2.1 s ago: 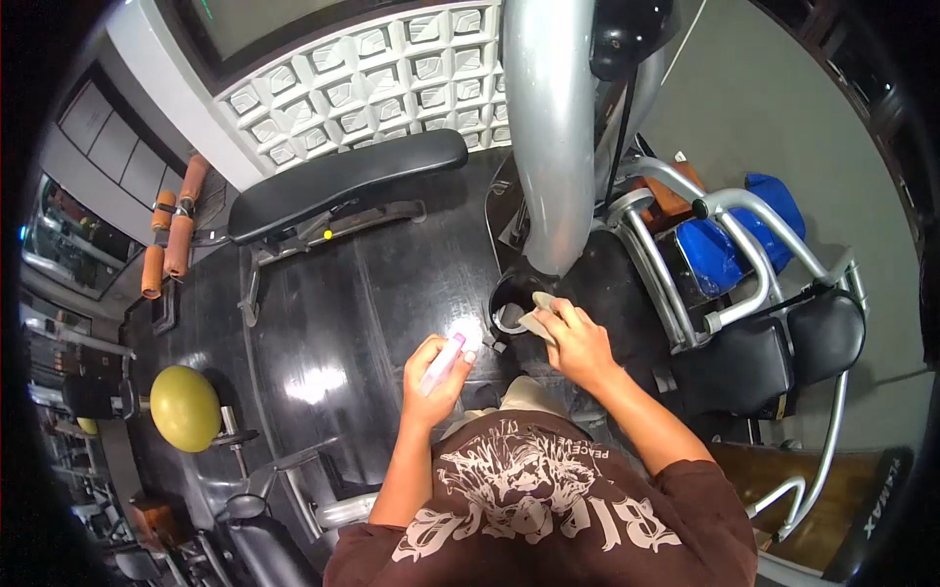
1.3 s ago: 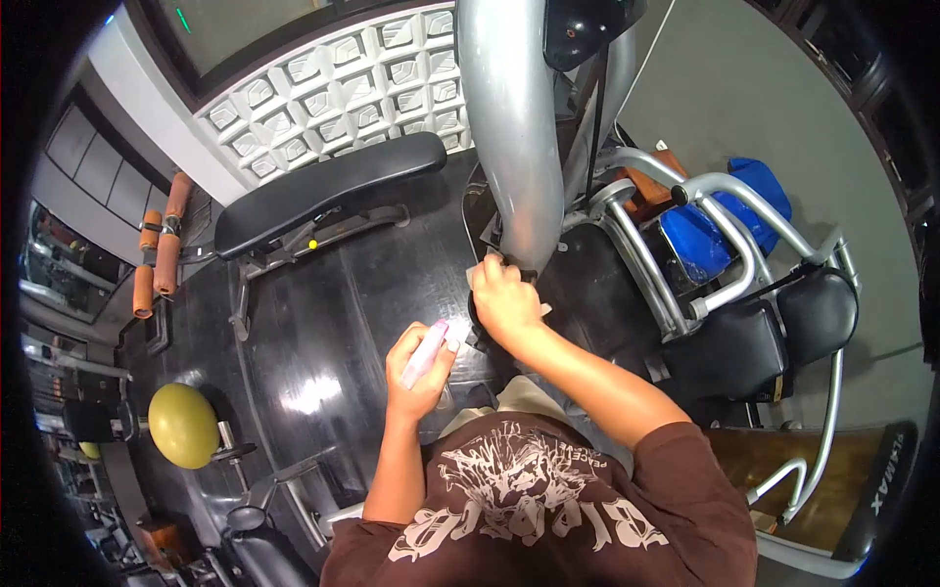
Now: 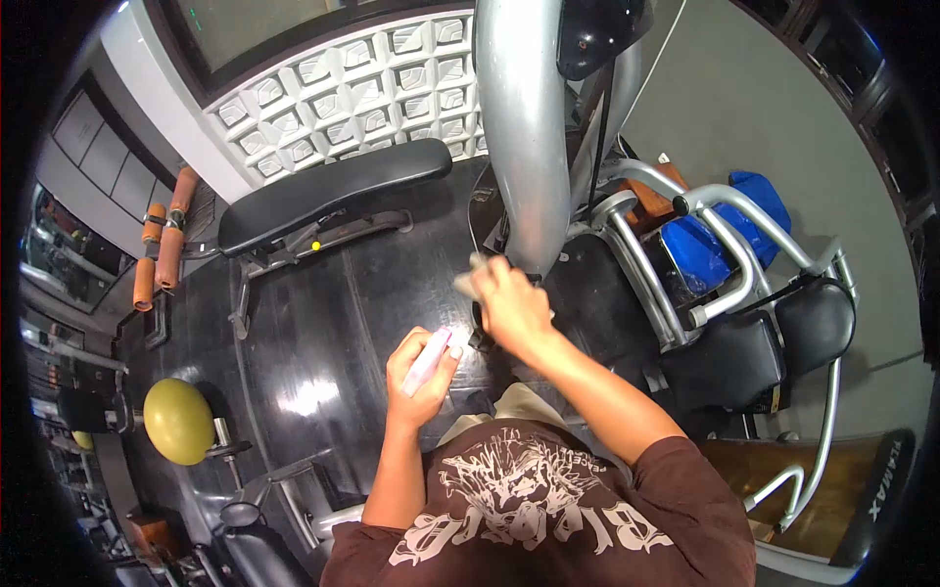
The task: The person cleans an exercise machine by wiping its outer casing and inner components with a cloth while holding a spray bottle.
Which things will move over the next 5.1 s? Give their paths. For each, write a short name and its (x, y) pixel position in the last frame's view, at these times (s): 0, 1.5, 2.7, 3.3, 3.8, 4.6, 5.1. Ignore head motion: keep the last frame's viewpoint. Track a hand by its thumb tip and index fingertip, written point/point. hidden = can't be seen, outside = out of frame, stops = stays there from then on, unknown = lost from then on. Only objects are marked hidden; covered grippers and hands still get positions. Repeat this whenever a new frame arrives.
clear spray bottle with pink nozzle: (427, 361) (431, 344) (458, 346) (438, 344) (416, 351) (399, 351) (375, 383)
beige cleaning cloth: (468, 279) (566, 277) (513, 332) (487, 272) (471, 266) (494, 271) hidden
left hand: (457, 348)/(447, 350) (461, 333)/(452, 334) (491, 339)/(482, 336) (467, 334)/(459, 334) (445, 339)/(435, 341) (427, 336)/(418, 339) (401, 365)/(393, 370)
right hand: (487, 301)/(479, 278) (561, 288)/(565, 270) (532, 352)/(519, 327) (502, 288)/(500, 271) (488, 284)/(486, 271) (459, 295)/(458, 289) (486, 272)/(484, 265)

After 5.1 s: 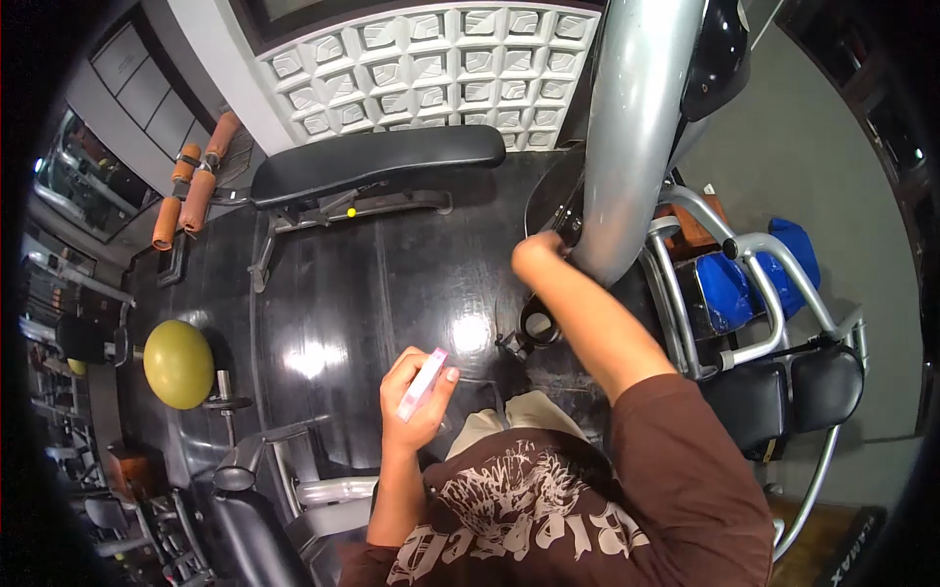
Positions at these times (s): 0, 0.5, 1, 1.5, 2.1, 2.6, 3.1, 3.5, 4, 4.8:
clear spray bottle with pink nozzle: (421, 383) (405, 385) (419, 380) (441, 377) (443, 372) (447, 370) (445, 359) (444, 357) (433, 344) (537, 258)
beige cleaning cloth: hidden hidden hidden hidden hidden (534, 273) (518, 292) (518, 295) (553, 247) (680, 63)
left hand: (453, 369)/(442, 372) (435, 370)/(424, 373) (449, 365)/(439, 368) (473, 364)/(462, 364) (476, 361)/(464, 361) (480, 360)/(470, 361) (477, 350)/(466, 349) (475, 347)/(466, 346) (472, 332)/(461, 329) (595, 246)/(577, 237)
right hand: (537, 279)/(535, 271) (529, 282)/(527, 278) (538, 285)/(532, 278) (534, 277)/(536, 275) (532, 273)/(533, 272) (517, 306)/(516, 299) (508, 323)/(505, 317) (503, 322)/(497, 312) (531, 318)/(515, 296) (674, 78)/(686, 45)

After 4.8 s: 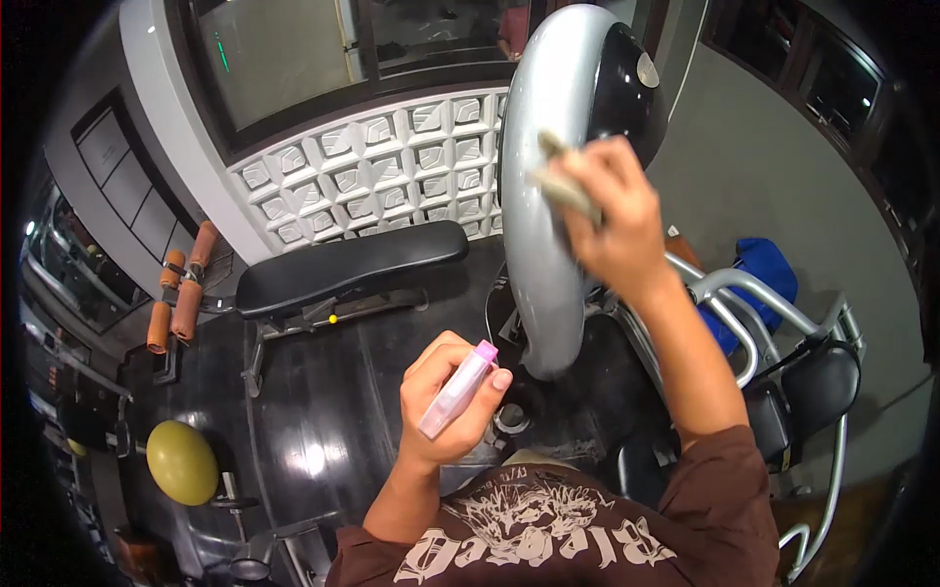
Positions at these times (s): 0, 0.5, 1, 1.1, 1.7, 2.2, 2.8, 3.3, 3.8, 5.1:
clear spray bottle with pink nozzle: (457, 390) (482, 338) (472, 292) (469, 287) (453, 274) (403, 280) (396, 288) (401, 304) (454, 341) (443, 252)
beige cleaning cloth: (561, 181) (592, 134) (587, 164) (605, 118) (566, 128) (605, 233) (577, 321) (494, 172) (616, 64) (527, 140)
left hand: (504, 372)/(489, 367) (527, 322)/(512, 317) (518, 283)/(504, 277) (519, 278)/(502, 272) (502, 260)/(484, 256) (447, 264)/(434, 262) (438, 276)/(428, 271) (445, 288)/(432, 283) (503, 321)/(485, 318) (497, 233)/(478, 233)
right hand: (560, 195)/(561, 163) (583, 146)/(582, 117) (595, 174)/(589, 141) (598, 128)/(599, 98) (582, 130)/(572, 110) (491, 236)/(493, 217) (491, 319)/(506, 301) (528, 179)/(520, 157) (600, 71)/(611, 54) (537, 167)/(537, 132)

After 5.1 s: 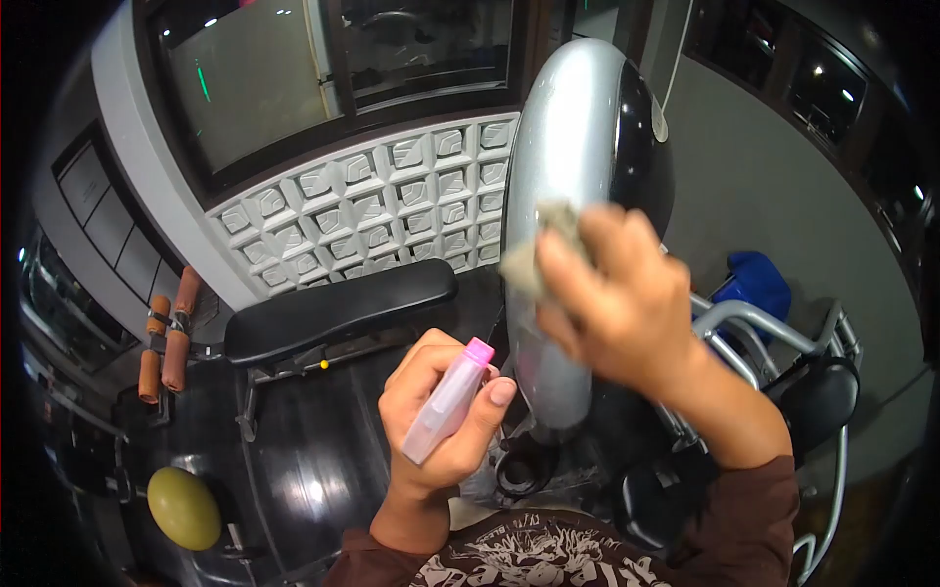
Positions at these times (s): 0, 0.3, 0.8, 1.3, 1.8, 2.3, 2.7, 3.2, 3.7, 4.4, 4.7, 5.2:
clear spray bottle with pink nozzle: (448, 402) (379, 420) (317, 429) (312, 439) (313, 430) (304, 355) (484, 391) (638, 368) (560, 348) (557, 343) (572, 336) (655, 405)
beige cleaning cloth: (538, 252) (494, 214) (511, 348) (519, 215) (603, 72) (594, 227) (669, 112) (662, 82) (662, 99) (676, 90) (623, 230) (644, 73)
left hand: (508, 378)/(486, 373) (441, 407)/(420, 397) (362, 431)/(350, 420) (353, 448)/(343, 430) (356, 441)/(344, 421) (362, 360)/(346, 336) (570, 362)/(532, 344) (665, 327)/(647, 333) (591, 316)/(568, 318) (585, 316)/(564, 315) (590, 309)/(580, 304) (677, 358)/(643, 371)
right hand: (549, 284)/(551, 247) (546, 232)/(522, 200) (525, 370)/(504, 346) (522, 242)/(519, 200) (595, 80)/(607, 64) (582, 243)/(582, 198) (659, 117)/(662, 103) (658, 84)/(653, 71) (663, 110)/(655, 84) (668, 95)/(665, 83) (634, 258)/(628, 230) (646, 77)/(643, 62)

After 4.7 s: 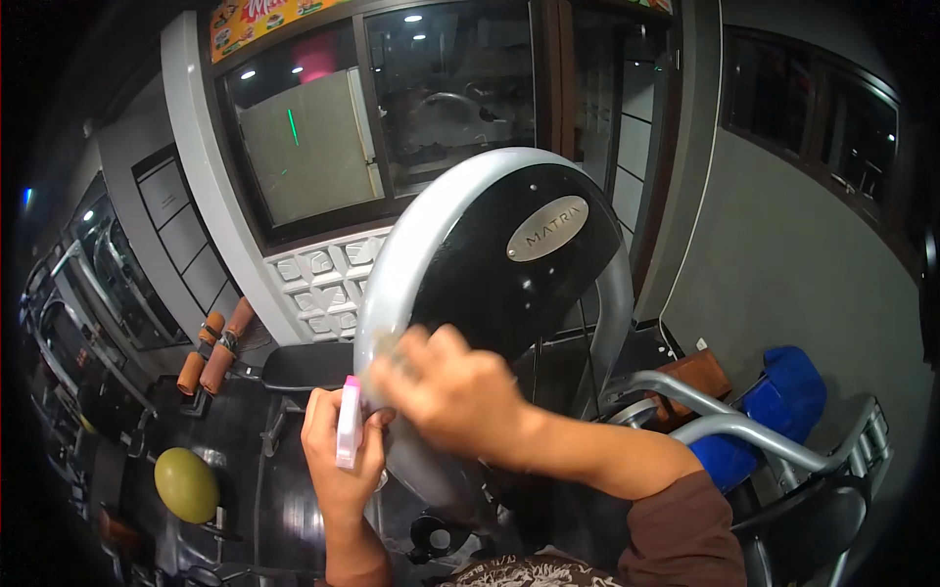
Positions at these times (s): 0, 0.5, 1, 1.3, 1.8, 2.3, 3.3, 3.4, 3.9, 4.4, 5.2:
clear spray bottle with pink nozzle: (350, 423) (371, 489) (405, 510) (423, 498) (399, 524) (415, 520) (402, 507) (406, 507) (400, 540) (415, 559) (435, 541)
beige cleaning cloth: (388, 358) (504, 190) (556, 172) (453, 294) (521, 188) (606, 243) (521, 294) (438, 391) (443, 393) (561, 277) (441, 362)
left hand: (385, 411)/(360, 404) (421, 470)/(387, 466) (452, 494)/(423, 494) (468, 482)/(439, 478) (436, 519)/(413, 500) (463, 503)/(430, 488) (428, 511)/(414, 483) (425, 514)/(415, 483) (422, 543)/(410, 507) (453, 561)/(436, 531) (486, 542)/(462, 509)
right hand: (405, 381)/(386, 359) (502, 195)/(507, 177) (547, 179)/(548, 171) (474, 324)/(460, 297) (519, 195)/(525, 178) (600, 239)/(606, 224) (525, 313)/(526, 283) (463, 420)/(437, 387) (464, 413)/(446, 384) (547, 285)/(556, 265) (471, 372)/(462, 351)

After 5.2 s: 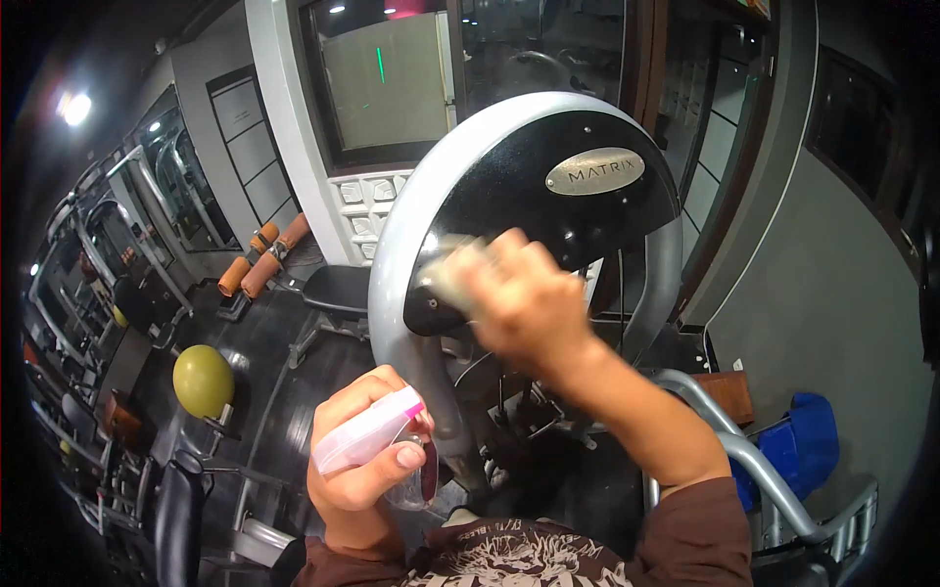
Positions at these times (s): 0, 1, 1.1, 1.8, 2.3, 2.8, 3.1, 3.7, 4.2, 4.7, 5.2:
clear spray bottle with pink nozzle: (373, 437) (424, 395) (430, 388) (490, 370) (501, 345) (492, 349) (488, 355) (482, 357) (483, 350) stops
beige cleaning cloth: (451, 270) (681, 201) (658, 201) (630, 220) (689, 215) (688, 204) (663, 175) (658, 153) (683, 188) (668, 152) (638, 141)
left hand: (420, 454)/(418, 417) (461, 408)/(460, 383) (457, 398)/(457, 380) (497, 381)/(500, 377) (518, 360)/(519, 350) (517, 376)/(521, 357) (513, 384)/(517, 366) (508, 387)/(513, 366) (513, 371)/(515, 356) stops
right hand: (479, 289)/(474, 263) (667, 195)/(673, 194) (648, 199)/(658, 194) (614, 237)/(628, 214) (684, 202)/(685, 201) (683, 193)/(680, 198) (655, 174)/(659, 169) (651, 150)/(649, 152) (677, 176)/(684, 182) (669, 160)/(667, 144) (651, 163)/(643, 132)

